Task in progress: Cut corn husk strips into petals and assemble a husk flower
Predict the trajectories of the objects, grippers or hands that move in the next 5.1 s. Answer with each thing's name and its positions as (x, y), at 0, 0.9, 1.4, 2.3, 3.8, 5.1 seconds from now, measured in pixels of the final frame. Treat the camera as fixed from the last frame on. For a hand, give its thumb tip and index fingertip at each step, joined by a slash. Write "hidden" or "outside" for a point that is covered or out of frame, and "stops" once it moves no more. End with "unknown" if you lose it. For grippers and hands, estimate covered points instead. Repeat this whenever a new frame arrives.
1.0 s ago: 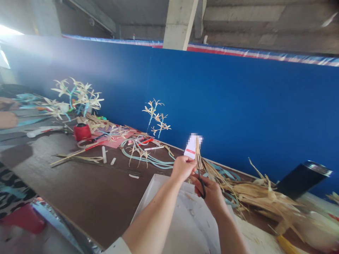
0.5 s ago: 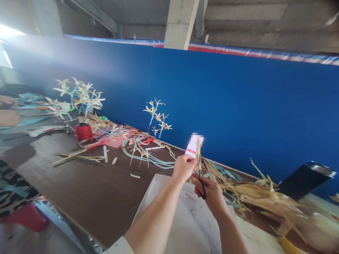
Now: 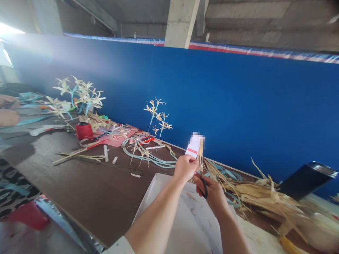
black-handled scissors: (202, 180) (234, 182) (221, 178) (222, 179) (200, 181) (200, 181)
corn husk strip: (201, 153) (197, 153) (212, 167) (213, 173) (192, 150) (193, 148)
left hand: (197, 161)/(198, 164) (196, 159)/(196, 161) (207, 172)/(206, 175) (208, 175)/(207, 180) (191, 157)/(192, 157) (193, 156)/(194, 159)
right hand: (194, 179)/(192, 174) (224, 173)/(225, 172) (211, 172)/(213, 168) (213, 176)/(214, 175) (195, 178)/(191, 177) (195, 179)/(190, 177)

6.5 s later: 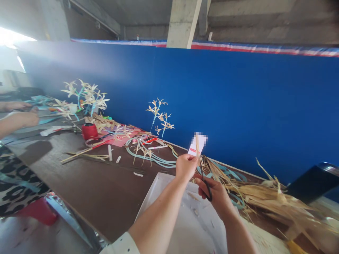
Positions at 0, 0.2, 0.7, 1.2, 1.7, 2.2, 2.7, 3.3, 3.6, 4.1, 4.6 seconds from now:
corn husk strip: (198, 150) (198, 150) (201, 153) (201, 153) (205, 156) (205, 156) (204, 157) (204, 156) (204, 157) (204, 156) (206, 159)
left hand: (196, 157)/(198, 161) (196, 157)/(197, 161) (199, 160)/(199, 165) (198, 161)/(199, 164) (202, 164)/(203, 167) (201, 163)/(202, 165) (201, 162)/(201, 165) (199, 158)/(198, 163) (199, 158)/(198, 162) (198, 159)/(197, 163) (198, 161)/(198, 163)

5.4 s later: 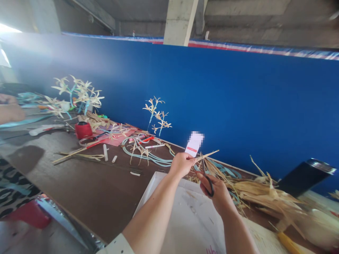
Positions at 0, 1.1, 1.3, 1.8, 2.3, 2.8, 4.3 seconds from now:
corn husk strip: (202, 157) (201, 161) (201, 162) (200, 161) (195, 161) (199, 158) (200, 164)
left hand: (195, 159)/(195, 163) (198, 165)/(198, 167) (197, 165)/(198, 167) (197, 164)/(198, 165) (195, 159)/(196, 160) (196, 160)/(197, 162) (196, 165)/(197, 169)
right hand: (199, 176)/(195, 174) (206, 173)/(197, 173) (205, 174)/(197, 173) (210, 171)/(202, 169) (207, 171)/(198, 168) (199, 175)/(195, 171) (200, 178)/(198, 175)

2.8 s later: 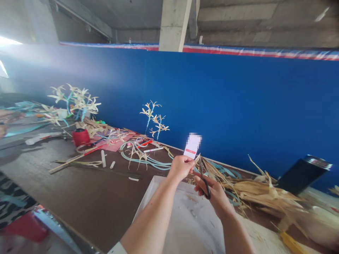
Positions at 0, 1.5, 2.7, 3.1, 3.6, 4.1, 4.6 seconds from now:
corn husk strip: (197, 160) (198, 166) (192, 155) (193, 156) (195, 158) stops
left hand: (194, 162)/(195, 164) (194, 167)/(195, 171) (190, 158)/(192, 159) (191, 160)/(192, 161) stops
right hand: (197, 177)/(194, 174) (199, 180)/(196, 177) (192, 178)/(189, 183) (192, 180)/(189, 181) (193, 179)/(189, 178) stops

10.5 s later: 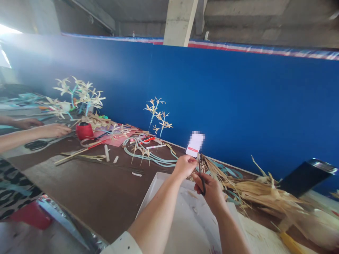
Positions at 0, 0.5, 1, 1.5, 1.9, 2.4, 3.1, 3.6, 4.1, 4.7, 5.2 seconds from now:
black-handled scissors: (201, 177) (202, 177) (204, 175) (231, 178) (235, 179) (246, 181) (225, 176) (226, 177) (228, 178) (229, 178) (227, 177)
corn husk strip: (198, 160) (199, 161) (197, 160) (198, 160) (198, 161) (201, 163) (209, 174) (211, 176) (211, 174) (212, 174) (207, 168)
left hand: (196, 163)/(197, 163) (199, 163)/(198, 162) (197, 161)/(196, 160) (197, 159)/(196, 160) (199, 166)/(198, 168) (202, 168)/(201, 169) (211, 178)/(208, 179) (214, 181)/(211, 179) (214, 178)/(209, 177) (214, 177)/(210, 176) (207, 165)/(203, 167)
right hand: (193, 176)/(191, 175) (194, 175)/(193, 175) (196, 174)/(195, 172) (221, 169)/(226, 169) (222, 169)/(245, 169) (236, 171)/(248, 170) (214, 171)/(216, 166) (215, 172)/(217, 168) (217, 172)/(219, 169) (218, 171)/(221, 170) (216, 171)/(218, 167)

